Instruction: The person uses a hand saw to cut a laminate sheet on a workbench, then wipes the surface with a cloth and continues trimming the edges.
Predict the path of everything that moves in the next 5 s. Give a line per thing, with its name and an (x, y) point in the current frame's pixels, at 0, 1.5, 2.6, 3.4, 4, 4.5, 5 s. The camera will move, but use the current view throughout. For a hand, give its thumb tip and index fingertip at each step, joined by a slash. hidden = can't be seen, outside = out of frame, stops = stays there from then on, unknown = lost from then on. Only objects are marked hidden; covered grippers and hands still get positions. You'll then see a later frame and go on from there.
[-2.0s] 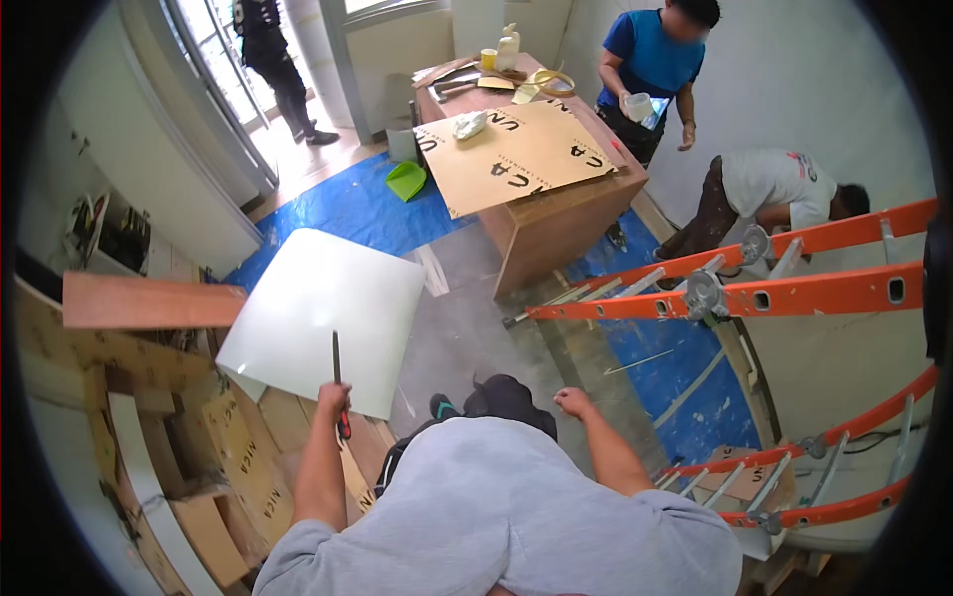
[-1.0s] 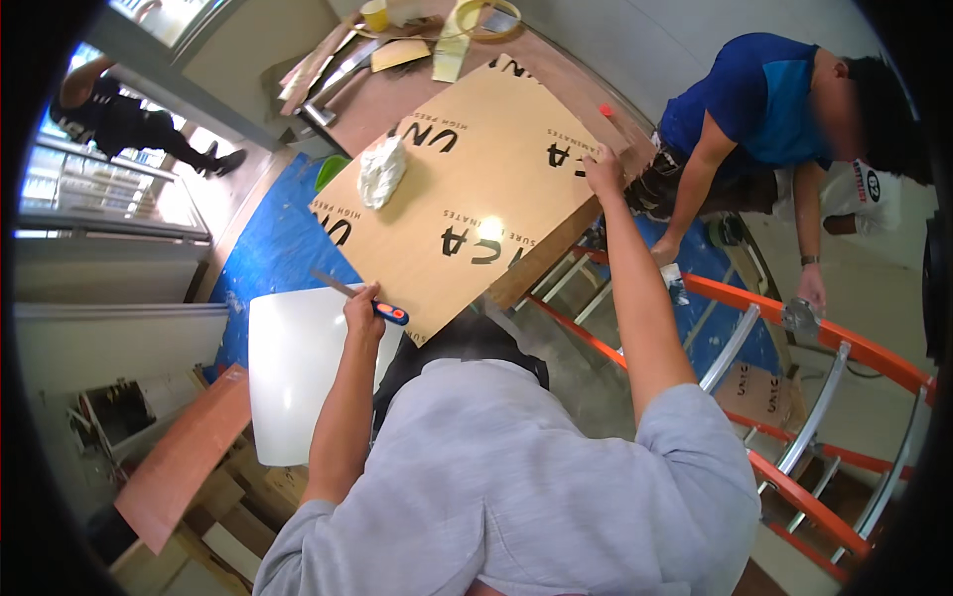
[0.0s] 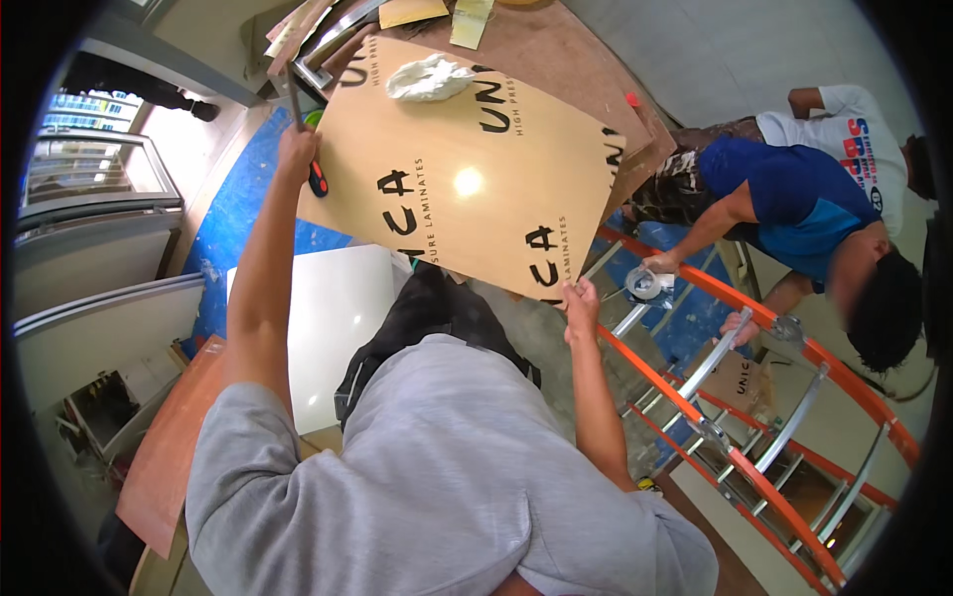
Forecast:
flat metal file with orange and blue handle: (304, 134) (352, 232) (370, 245) (374, 298) (385, 301) (307, 174) (306, 280)
tan laminate-covered panel with black lettering: (465, 171) (460, 192) (449, 218) (462, 227) (476, 215) (474, 208) (455, 215)
left hand: (316, 133)/(315, 134) (377, 222)/(373, 231) (394, 261)/(394, 254) (393, 293)/(392, 290) (392, 292)/(403, 290) (323, 177)/(322, 181) (325, 274)/(326, 273)
right hand: (564, 282)/(567, 276) (537, 274)/(536, 267) (474, 233)/(477, 188) (481, 169)/(481, 130) (498, 171)/(501, 137) (576, 271)/(618, 254) (602, 203)/(625, 177)

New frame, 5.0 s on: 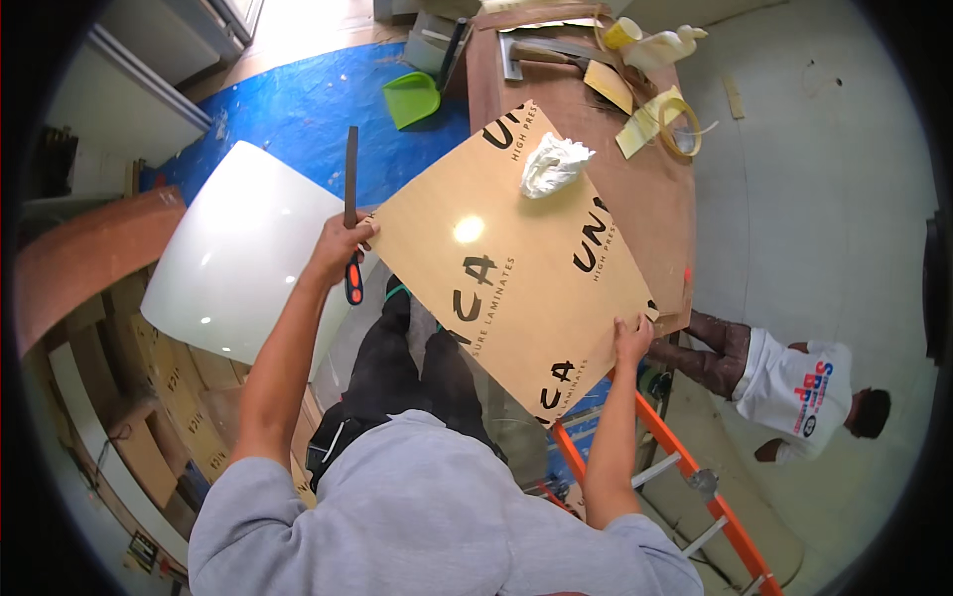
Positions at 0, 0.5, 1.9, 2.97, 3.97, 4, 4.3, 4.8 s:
flat metal file with orange and blue handle: (351, 218) (347, 278) (404, 339) (351, 305) (388, 301) (389, 301) (418, 309) (412, 353)
tan laminate-covered panel with black lettering: (518, 261) (495, 263) (527, 244) (516, 268) (544, 247) (545, 247) (555, 248) (526, 261)
crumpled white cloth: (554, 164) (545, 178) (460, 183) (560, 287) (641, 289) (643, 286) (661, 279) (654, 267)
left hand: (377, 226)/(373, 225) (375, 274)/(376, 275) (430, 353)/(426, 346) (373, 297)/(377, 286) (404, 261)/(412, 252) (407, 260)/(415, 252) (437, 271)/(443, 261) (426, 329)/(426, 311)
right hand: (614, 321)/(640, 312) (566, 172)/(589, 157) (641, 225)/(660, 221) (572, 302)/(588, 296) (639, 294)/(640, 294) (641, 291)/(642, 292) (660, 280)/(666, 280) (657, 271)/(664, 265)

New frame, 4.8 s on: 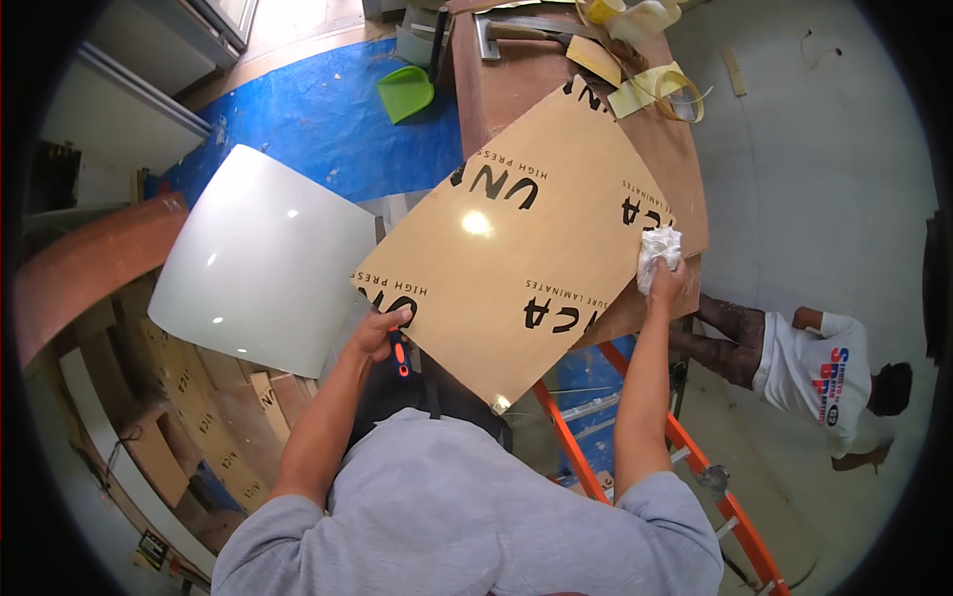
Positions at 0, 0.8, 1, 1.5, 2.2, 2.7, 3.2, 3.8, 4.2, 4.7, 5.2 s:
flat metal file with orange and blue handle: (396, 340) (347, 301) (355, 298) (360, 309) (323, 320) (327, 302) (400, 223) (466, 139) (476, 103) (473, 82) (415, 155)
tan laminate-covered panel with black lettering: (518, 246) (502, 267) (490, 270) (474, 259) (505, 255) (496, 250) (506, 245) (504, 248) (498, 245) (509, 241) (517, 236)
left hand: (410, 315)/(412, 297) (367, 311)/(375, 302) (376, 314)/(377, 317) (377, 330)/(381, 335) (341, 331)/(340, 331) (342, 311)/(342, 311) (411, 235)/(414, 207) (472, 162)/(464, 134) (480, 123)/(475, 97) (474, 96)/(480, 67) (423, 187)/(408, 140)
right hand: (663, 258)/(670, 252) (514, 154)/(540, 132) (488, 151)/(495, 136) (465, 139)/(482, 152) (507, 91)/(524, 83) (481, 79)/(481, 84) (499, 74)/(497, 71) (497, 73)/(495, 72) (497, 81)/(497, 84) (498, 85)/(498, 85) (502, 77)/(513, 60)

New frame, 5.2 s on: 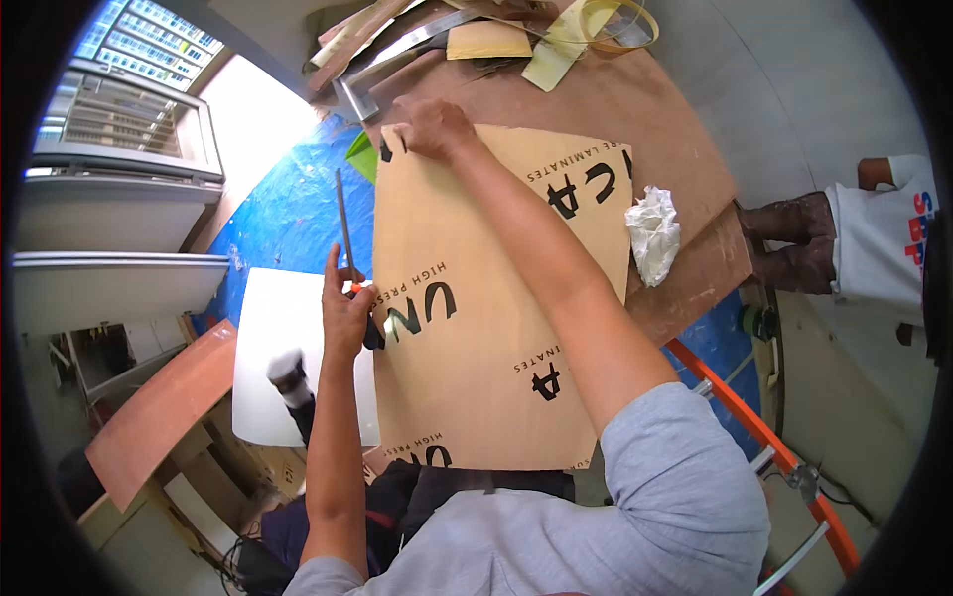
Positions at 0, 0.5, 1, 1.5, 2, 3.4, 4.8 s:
flat metal file with orange and blue handle: (350, 261) (346, 287) (384, 226) (385, 221) (368, 254) (362, 283) (532, 448)
tan laminate-covered panel with black lettering: (494, 291) (491, 305) (496, 299) (496, 302) (500, 289) (500, 303) (516, 305)
crumpled white cloth: (652, 234) (652, 234) (652, 234) (652, 234) (652, 234) (677, 190) (677, 178)
left hand: (371, 290)/(339, 248) (358, 308)/(340, 275) (391, 261)/(378, 226) (390, 258)/(377, 221) (396, 279)/(380, 263) (390, 275)/(386, 269) (532, 423)/(530, 401)
right hand: (393, 129)/(400, 100) (391, 140)/(383, 132) (392, 134)/(391, 116) (387, 129)/(390, 111) (617, 158)/(638, 145) (684, 206)/(691, 205) (613, 209)/(622, 183)

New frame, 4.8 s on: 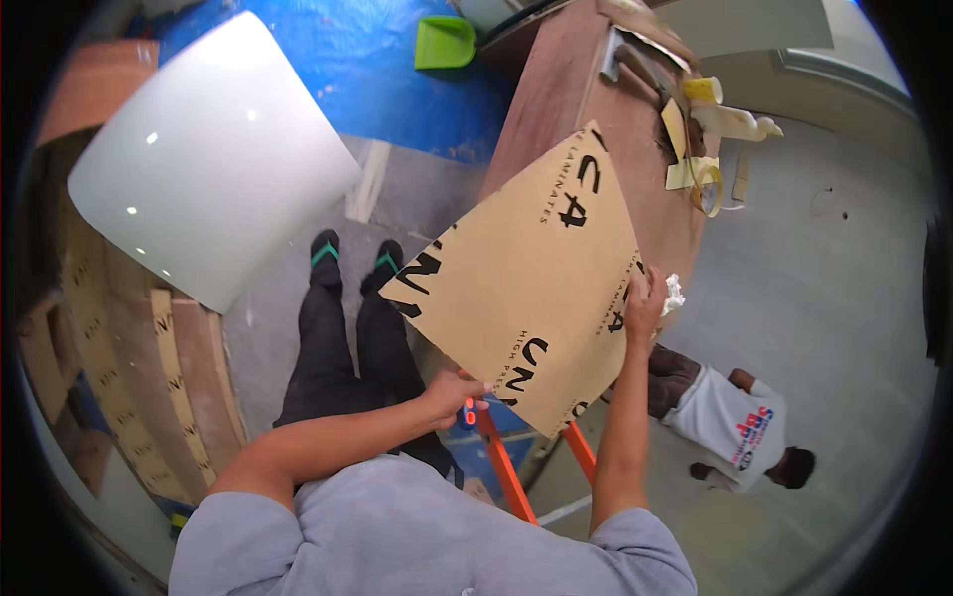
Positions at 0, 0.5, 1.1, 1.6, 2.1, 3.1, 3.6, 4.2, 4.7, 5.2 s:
flat metal file with orange and blue handle: (469, 408) (363, 297) (323, 299) (441, 191) (554, 174) (562, 151) (557, 174) (565, 149) (555, 158) (559, 161)
tan laminate-covered panel with black lettering: (524, 280) (567, 298) (544, 283) (549, 281) (571, 283) (559, 280) (564, 291) (559, 286) stops
left hand: (488, 386)/(485, 365) (380, 318)/(379, 306) (326, 324)/(329, 301) (410, 253)/(427, 190) (539, 228)/(536, 174) (547, 182)/(546, 142) (534, 226)/(538, 172) (549, 196)/(532, 163) (535, 189)/(537, 150) (539, 193)/(542, 159)
right hand: (634, 277)/(649, 268) (627, 178)/(630, 175) (611, 178)/(627, 174) (576, 136)/(585, 120) (567, 131)/(579, 112) (560, 139)/(563, 111) (563, 141)/(562, 121) (565, 141)/(565, 117) stops

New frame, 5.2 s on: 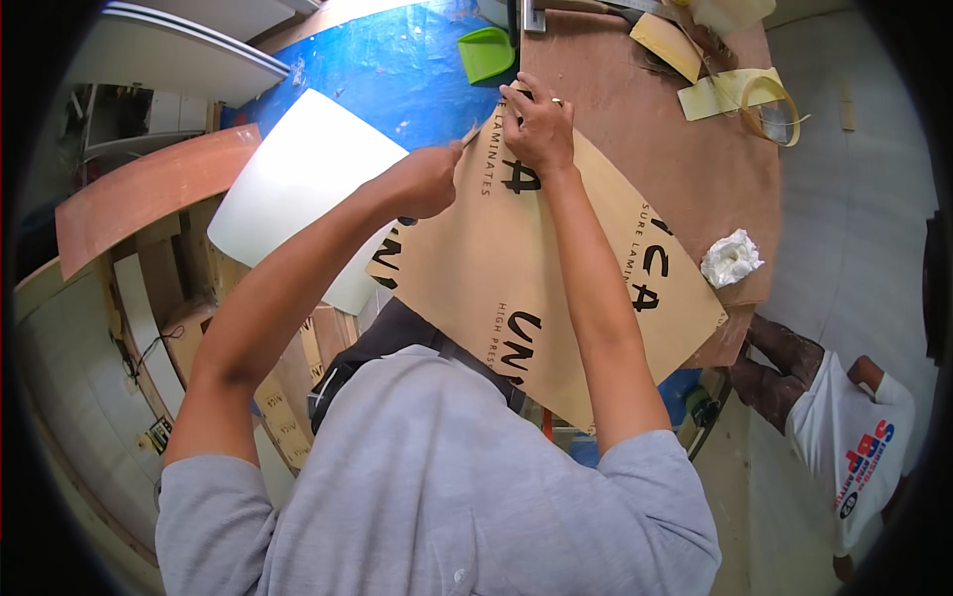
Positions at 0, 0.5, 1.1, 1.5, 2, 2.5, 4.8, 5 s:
flat metal file with orange and blue handle: (466, 140) (463, 147) (454, 157) (441, 174) (430, 182) (420, 191) (418, 193) (404, 186)
tan laminate-covered panel with black lettering: (545, 261) (552, 253) (548, 254) (553, 250) (551, 256) (556, 252) hidden (559, 242)
left hand: (437, 178)/(460, 143) (424, 187)/(449, 148) (436, 187)/(446, 173) (411, 222)/(430, 178) (403, 234)/(420, 191) (387, 234)/(411, 191) (391, 230)/(414, 199) (372, 232)/(399, 191)
right hand: (512, 111)/(504, 91) (513, 150)/(536, 117) (499, 156)/(519, 120) (499, 158)/(520, 122) (499, 155)/(522, 121) (564, 192)/(603, 167) unknown

